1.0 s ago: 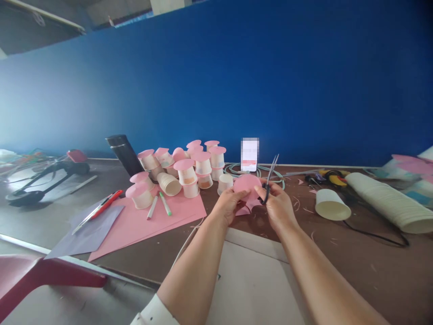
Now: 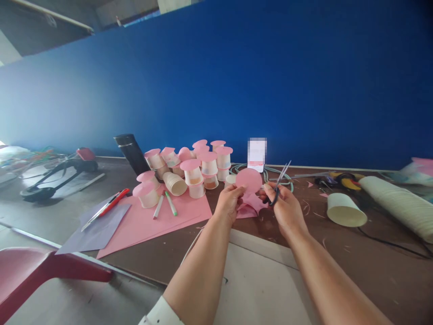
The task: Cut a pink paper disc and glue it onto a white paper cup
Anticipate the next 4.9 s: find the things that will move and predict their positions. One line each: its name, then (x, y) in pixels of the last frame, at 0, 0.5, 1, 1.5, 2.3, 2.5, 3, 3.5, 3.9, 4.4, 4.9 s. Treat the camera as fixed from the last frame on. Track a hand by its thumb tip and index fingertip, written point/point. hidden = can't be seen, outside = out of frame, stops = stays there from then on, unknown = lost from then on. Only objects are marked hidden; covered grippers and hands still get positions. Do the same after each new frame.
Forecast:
black-handled scissors: (277, 185) (244, 201) (248, 200) (248, 201) (250, 201) (250, 201) (250, 201) (251, 200) (251, 201) (250, 201) (266, 207)
pink paper disc: (249, 181) (238, 171) (242, 172) (242, 173) (241, 174) (241, 174) (241, 174) (241, 174) (241, 174) (241, 174) (235, 171)
pink paper offcut: (251, 204) (241, 203) (243, 205) (243, 206) (243, 208) (243, 208) (243, 208) (243, 208) (243, 208) (244, 208) (252, 204)
left hand: (250, 183)/(243, 187) (238, 174)/(232, 181) (242, 175)/(236, 183) (242, 175)/(235, 184) (243, 175)/(236, 185) (243, 175)/(236, 185) (243, 176)/(235, 186) (243, 176)/(235, 186) (242, 176)/(236, 185) (242, 176)/(236, 185) (239, 174)/(232, 182)
right hand: (263, 184)/(264, 183) (239, 207)/(239, 199) (241, 201)/(241, 196) (241, 203)/(240, 197) (241, 203)/(240, 199) (242, 203)/(240, 200) (242, 204)/(241, 200) (242, 203)/(241, 199) (242, 202)/(241, 200) (242, 203)/(242, 201) (260, 210)/(269, 200)

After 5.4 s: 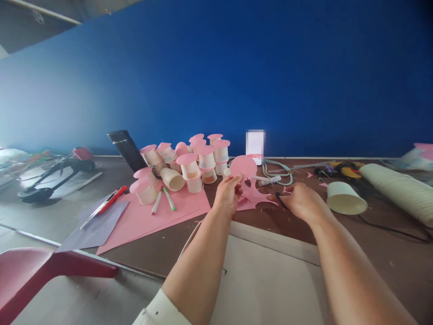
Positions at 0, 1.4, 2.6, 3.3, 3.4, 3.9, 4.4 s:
black-handled scissors: (281, 199) (283, 204) (283, 204) (283, 204) (283, 204) (283, 204) (291, 197)
pink paper disc: (243, 168) (237, 164) (288, 168) (255, 180) (254, 179) (207, 160) (221, 165)
pink paper offcut: (253, 196) (242, 198) hidden (179, 239) (184, 223) (195, 229) (186, 213)
left hand: (245, 172)/(239, 176) (241, 168)/(234, 175) (271, 182)/(271, 179) (253, 187)/(251, 188) (251, 186)/(251, 186) (212, 166)/(211, 173) (226, 168)/(221, 173)
right hand: (271, 195)/(281, 197) (243, 202)/(244, 191) unknown

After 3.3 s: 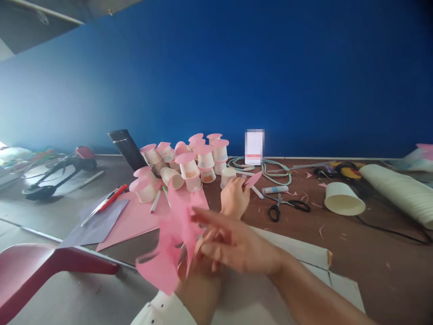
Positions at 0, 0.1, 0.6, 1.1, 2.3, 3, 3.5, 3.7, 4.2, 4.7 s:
black-handled scissors: (281, 204) (281, 204) (281, 204) (289, 198) stops
pink paper disc: (253, 180) (252, 179) (205, 160) (218, 164) (248, 179) (259, 198) (259, 199) (248, 175) (252, 181) (258, 200)
pink paper offcut: (175, 237) (179, 221) (191, 228) (180, 214) stops
white paper cup: (343, 199) (343, 199) (343, 199) (343, 199) (334, 190) (307, 167) (306, 177) (306, 180) (313, 183) (313, 183)
white glue stick: (275, 190) (275, 190) (275, 190) (275, 190) (275, 190) (275, 190) (275, 190) (275, 190) (275, 190) (265, 170)
left hand: (251, 187)/(249, 187) (249, 186)/(249, 186) (210, 165)/(209, 173) (224, 167)/(219, 172) (249, 186)/(248, 185) (256, 203)/(255, 197) (253, 201)/(253, 200) (245, 184)/(245, 183) (248, 189)/(250, 188) (255, 198)/(249, 197)
right hand: (204, 252)/(191, 211) (216, 233)/(206, 196) (284, 175)/(283, 176) (293, 194)/(300, 185) (324, 191)/(348, 185) (338, 157)/(314, 160) unknown

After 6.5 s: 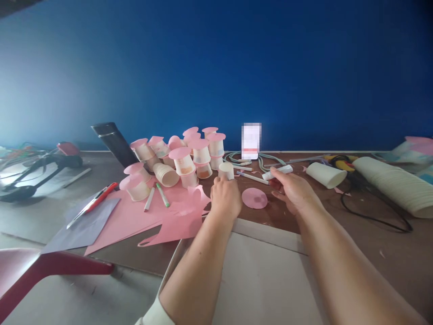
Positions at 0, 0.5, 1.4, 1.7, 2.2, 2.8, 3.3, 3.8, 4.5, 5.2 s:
white glue stick: (277, 172) (278, 174) (268, 179) (268, 180) (268, 179) (267, 180) (268, 179) (268, 177) (271, 175) (265, 181)
left hand: (237, 192)/(236, 189) (244, 200)/(245, 197) (245, 201)/(244, 196) (244, 202)/(244, 196) (247, 201)/(250, 198) (247, 201)/(249, 199) (246, 203)/(249, 199) (249, 202)/(252, 201) (260, 203)/(251, 198) (247, 192)/(244, 195)
right hand: (269, 167)/(269, 173) (268, 170)/(269, 174) (260, 175)/(261, 180) (260, 176)/(261, 180) (260, 175)/(262, 180) (258, 177)/(259, 180) (261, 176)/(261, 180) (259, 173)/(260, 178) (261, 170)/(264, 174) (258, 183)/(262, 186)

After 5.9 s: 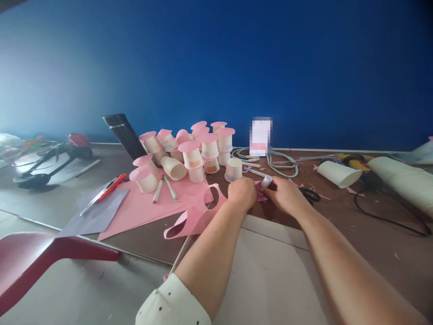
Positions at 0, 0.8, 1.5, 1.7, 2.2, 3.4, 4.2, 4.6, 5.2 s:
white glue stick: (267, 182) (273, 180) (273, 183) (269, 185) (277, 173) (270, 175) (264, 175) (264, 175) (268, 173)
left hand: (255, 187)/(251, 189) (254, 187)/(251, 189) (255, 188)/(252, 190) (255, 188)/(252, 191) (254, 189)/(252, 189) (255, 188)/(253, 191) (261, 186)/(257, 185) (256, 187)/(256, 185) (265, 177)/(260, 168)
right hand: (261, 188)/(261, 187) (266, 185)/(269, 185) (268, 189)/(273, 189) (265, 192)/(268, 191) (268, 173)/(279, 163) (269, 170)/(274, 172) (264, 168)/(267, 172) (266, 171)/(265, 171) (267, 167)/(270, 170)

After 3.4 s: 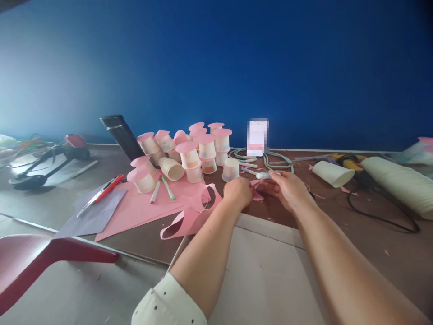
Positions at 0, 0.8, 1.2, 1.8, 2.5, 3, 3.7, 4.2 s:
left hand: (252, 188)/(250, 191) (257, 185)/(253, 185) (252, 187)/(253, 185) (261, 177)/(256, 169) (258, 174)/(256, 170) (261, 174)/(259, 169) (260, 173)/(258, 169) (264, 172)/(261, 170)
right hand: (265, 170)/(270, 172) (260, 168)/(263, 172) (262, 171)/(261, 171) (263, 167)/(266, 170) (269, 167)/(268, 170) (278, 159)/(271, 176) (274, 160)/(268, 171) (272, 162)/(271, 170)

